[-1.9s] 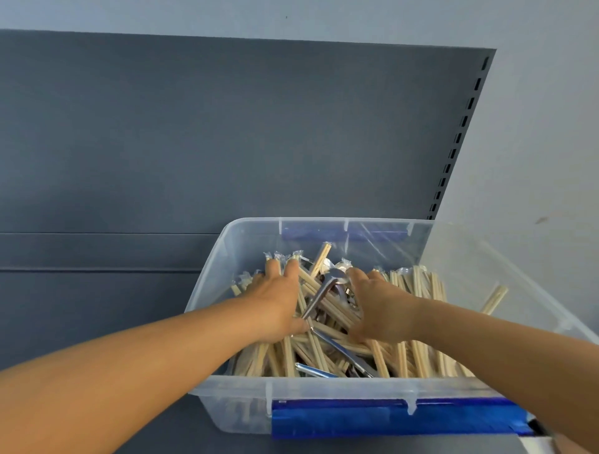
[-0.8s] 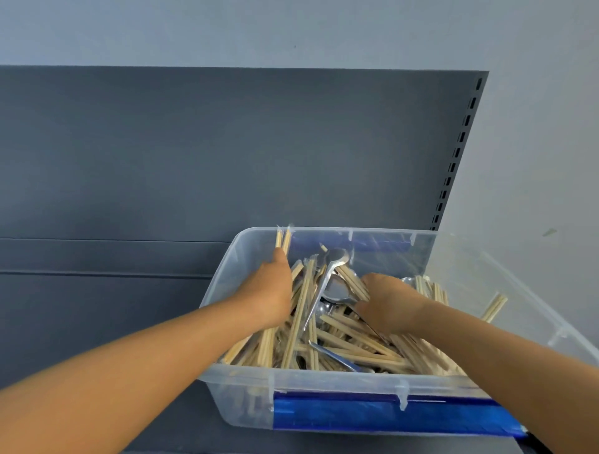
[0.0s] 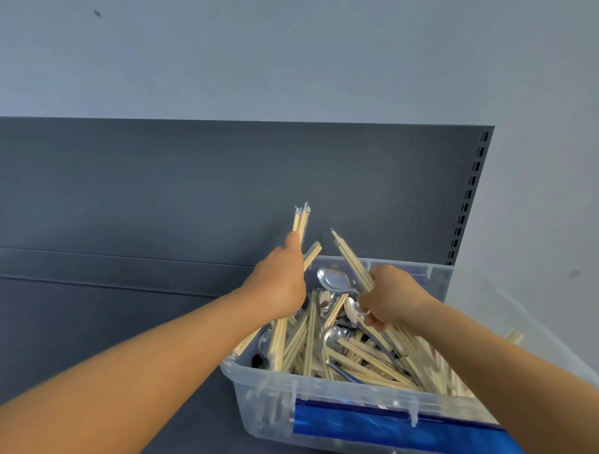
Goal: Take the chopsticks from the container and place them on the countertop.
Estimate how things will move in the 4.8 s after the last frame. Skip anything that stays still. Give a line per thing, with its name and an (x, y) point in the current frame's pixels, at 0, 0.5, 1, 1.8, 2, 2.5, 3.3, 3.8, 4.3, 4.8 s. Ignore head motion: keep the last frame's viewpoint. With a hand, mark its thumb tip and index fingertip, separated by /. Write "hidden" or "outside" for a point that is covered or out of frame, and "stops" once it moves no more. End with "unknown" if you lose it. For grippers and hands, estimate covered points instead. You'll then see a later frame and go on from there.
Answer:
bunch of wrapped chopsticks: (286, 290) (238, 265) (129, 307) (145, 328) stops
bunch of wrapped chopsticks: (384, 304) (322, 272) (195, 308) (193, 335) stops
bunch of wrapped chopsticks: hidden hidden hidden hidden hidden hidden (313, 344) (318, 335) (289, 274) (146, 282)
bunch of wrapped chopsticks: hidden hidden hidden hidden hidden hidden (428, 362) (427, 342) (384, 266) (232, 263)
left hand: (291, 275)/(298, 241) (245, 241)/(245, 213) (132, 287)/(137, 276) (199, 279)/(205, 263) (252, 286)/(255, 274) (336, 338)/(328, 299) (337, 337)/(318, 315) (334, 316)/(323, 309) (306, 246)/(296, 253) (146, 255)/(148, 257)
right hand: (370, 306)/(367, 306) (299, 253)/(300, 261) (175, 289)/(167, 282) (204, 272)/(220, 262) (269, 277)/(276, 256) (386, 318)/(389, 307) (405, 362)/(425, 329) (405, 330)/(410, 333) (368, 256)/(361, 254) (223, 246)/(214, 238)

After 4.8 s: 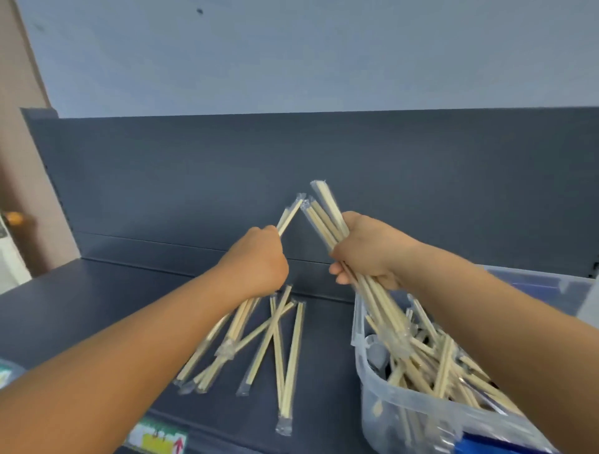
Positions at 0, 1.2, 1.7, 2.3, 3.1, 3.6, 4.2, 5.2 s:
bunch of wrapped chopsticks: (260, 279) (215, 327) stops
bunch of wrapped chopsticks: (360, 267) (287, 339) stops
bunch of wrapped chopsticks: hidden hidden hidden (438, 353) (435, 348) (442, 343) (450, 337) (445, 287)
bunch of wrapped chopsticks: hidden hidden hidden (549, 388) (546, 390) (570, 395) (585, 379) (580, 336)
left hand: (266, 252)/(271, 256) (310, 278)/(309, 261) (451, 321)/(441, 295) (472, 370)/(449, 321) (458, 366)/(416, 284) (459, 358)/(457, 351) (486, 339)/(479, 342) (459, 282)/(443, 273)
right hand: (342, 247)/(329, 237) (330, 281)/(335, 273) (499, 321)/(484, 301) (510, 377)/(509, 327) (527, 393)/(522, 347) (537, 386)/(536, 373) (538, 359)/(532, 354) (547, 317)/(529, 314)

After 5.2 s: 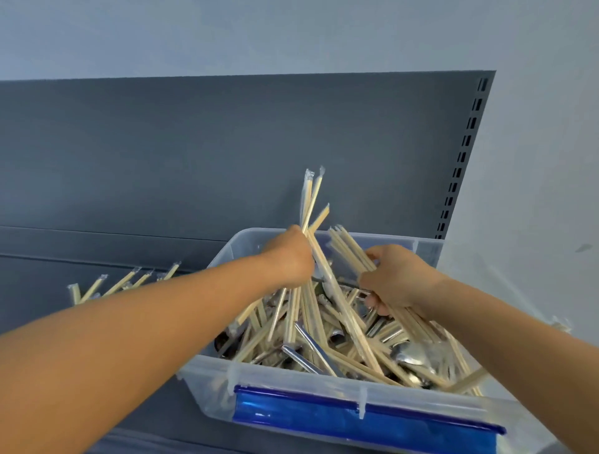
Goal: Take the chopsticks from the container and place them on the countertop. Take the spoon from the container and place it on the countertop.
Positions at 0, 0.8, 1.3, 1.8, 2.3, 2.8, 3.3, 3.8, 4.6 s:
bunch of wrapped chopsticks: (298, 255) (258, 221) (218, 215) (72, 195) (73, 286) (98, 317) stops
bunch of wrapped chopsticks: (388, 290) (397, 274) (299, 266) (127, 211) (120, 302) (129, 324) stops
left hand: (301, 248)/(294, 241) (261, 206)/(261, 213) (225, 191)/(230, 206) (74, 189)/(92, 182) (56, 285)/(82, 265) (91, 280)/(109, 252) (199, 259)/(206, 242) (310, 314)/(310, 281) (305, 315)/(312, 297)
right hand: (369, 276)/(359, 274) (377, 266)/(369, 262) (267, 256)/(269, 254) (121, 201)/(134, 209) (109, 280)/(131, 259) (116, 281)/(142, 255) (214, 260)/(226, 233) (329, 298)/(321, 271) (351, 307)/(362, 323)

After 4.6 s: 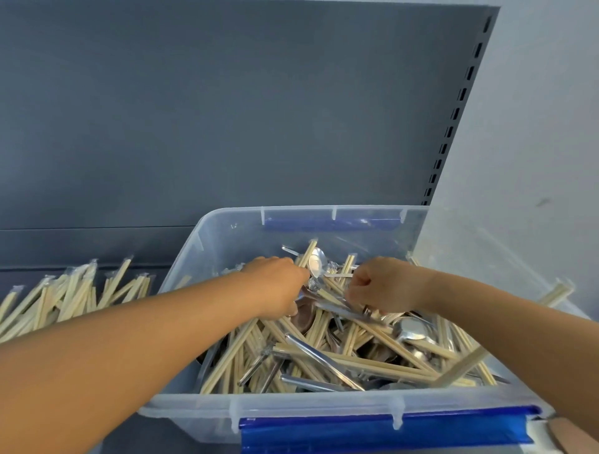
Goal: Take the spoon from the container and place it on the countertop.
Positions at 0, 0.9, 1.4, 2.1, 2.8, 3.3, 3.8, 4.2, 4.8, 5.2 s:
bunch of metal spoons: hidden hidden hidden (334, 270) (323, 265) (312, 235) (279, 200) (118, 187) outside outside
bunch of metal spoons: hidden hidden hidden (376, 284) (377, 285) (371, 263) (379, 204) (233, 184) outside outside
left hand: (298, 303)/(302, 282) (306, 250)/(320, 250) (327, 258)/(338, 252) (366, 290)/(327, 276) (309, 289)/(307, 289) (304, 254)/(303, 258) (273, 217)/(275, 222) (108, 198)/(108, 222) outside outside
right hand: (349, 289)/(362, 305) (379, 275)/(372, 282) (413, 275)/(370, 292) (352, 297)/(376, 273) (368, 303)/(376, 298) (376, 269)/(378, 273) (397, 208)/(400, 218) (257, 186)/(263, 206) outside outside

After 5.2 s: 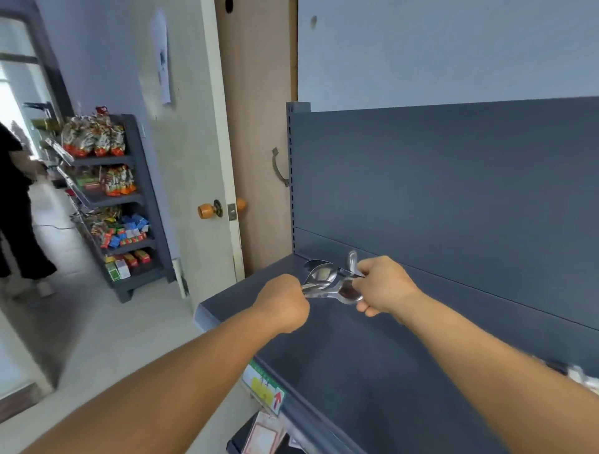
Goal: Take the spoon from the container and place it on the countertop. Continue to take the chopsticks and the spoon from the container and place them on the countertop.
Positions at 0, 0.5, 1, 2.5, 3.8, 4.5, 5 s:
bunch of metal spoons: (307, 283) (292, 281) (279, 297) hidden hidden hidden hidden
bunch of metal spoons: (348, 281) (326, 299) stops
left hand: (288, 303)/(299, 306) (280, 298)/(285, 295) (275, 301)/(284, 290) unknown
right hand: (362, 282)/(354, 287) (342, 294)/(334, 277) (318, 323)/(312, 309) unknown

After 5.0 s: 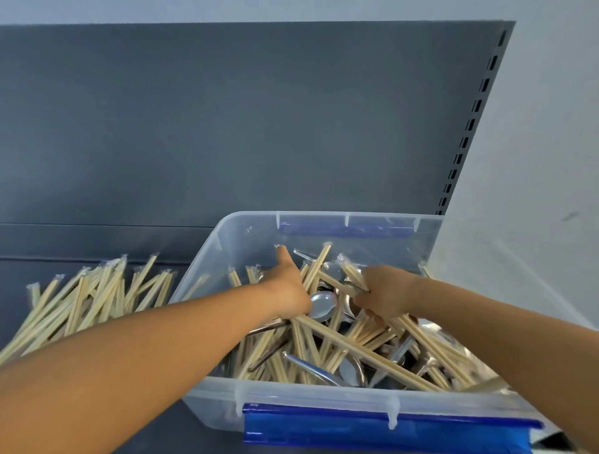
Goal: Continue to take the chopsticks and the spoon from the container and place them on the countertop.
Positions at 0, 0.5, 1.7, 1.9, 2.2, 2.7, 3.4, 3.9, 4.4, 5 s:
bunch of wrapped chopsticks: (285, 309) (284, 300) (245, 192) (192, 198) (63, 235) (81, 306) (96, 309) stops
bunch of wrapped chopsticks: (398, 314) (401, 306) (346, 211) (302, 210) (165, 245) (162, 302) (173, 348) stops
left hand: (302, 304)/(284, 243) (298, 296)/(293, 296) (263, 162)/(271, 173) (200, 168)/(213, 169) (73, 197)/(79, 204) (88, 265)/(77, 258) (136, 241)/(143, 223) (283, 284)/(276, 264) (311, 312)/(291, 267) (316, 310)/(293, 264)
right hand: (355, 295)/(365, 305) (365, 297)/(367, 295) (315, 163)/(304, 167) (263, 161)/(249, 159) (114, 197)/(93, 190) (114, 275)/(114, 284) (154, 237)/(170, 227) (317, 268)/(322, 273) (374, 325)/(380, 312) (346, 300)/(374, 286)

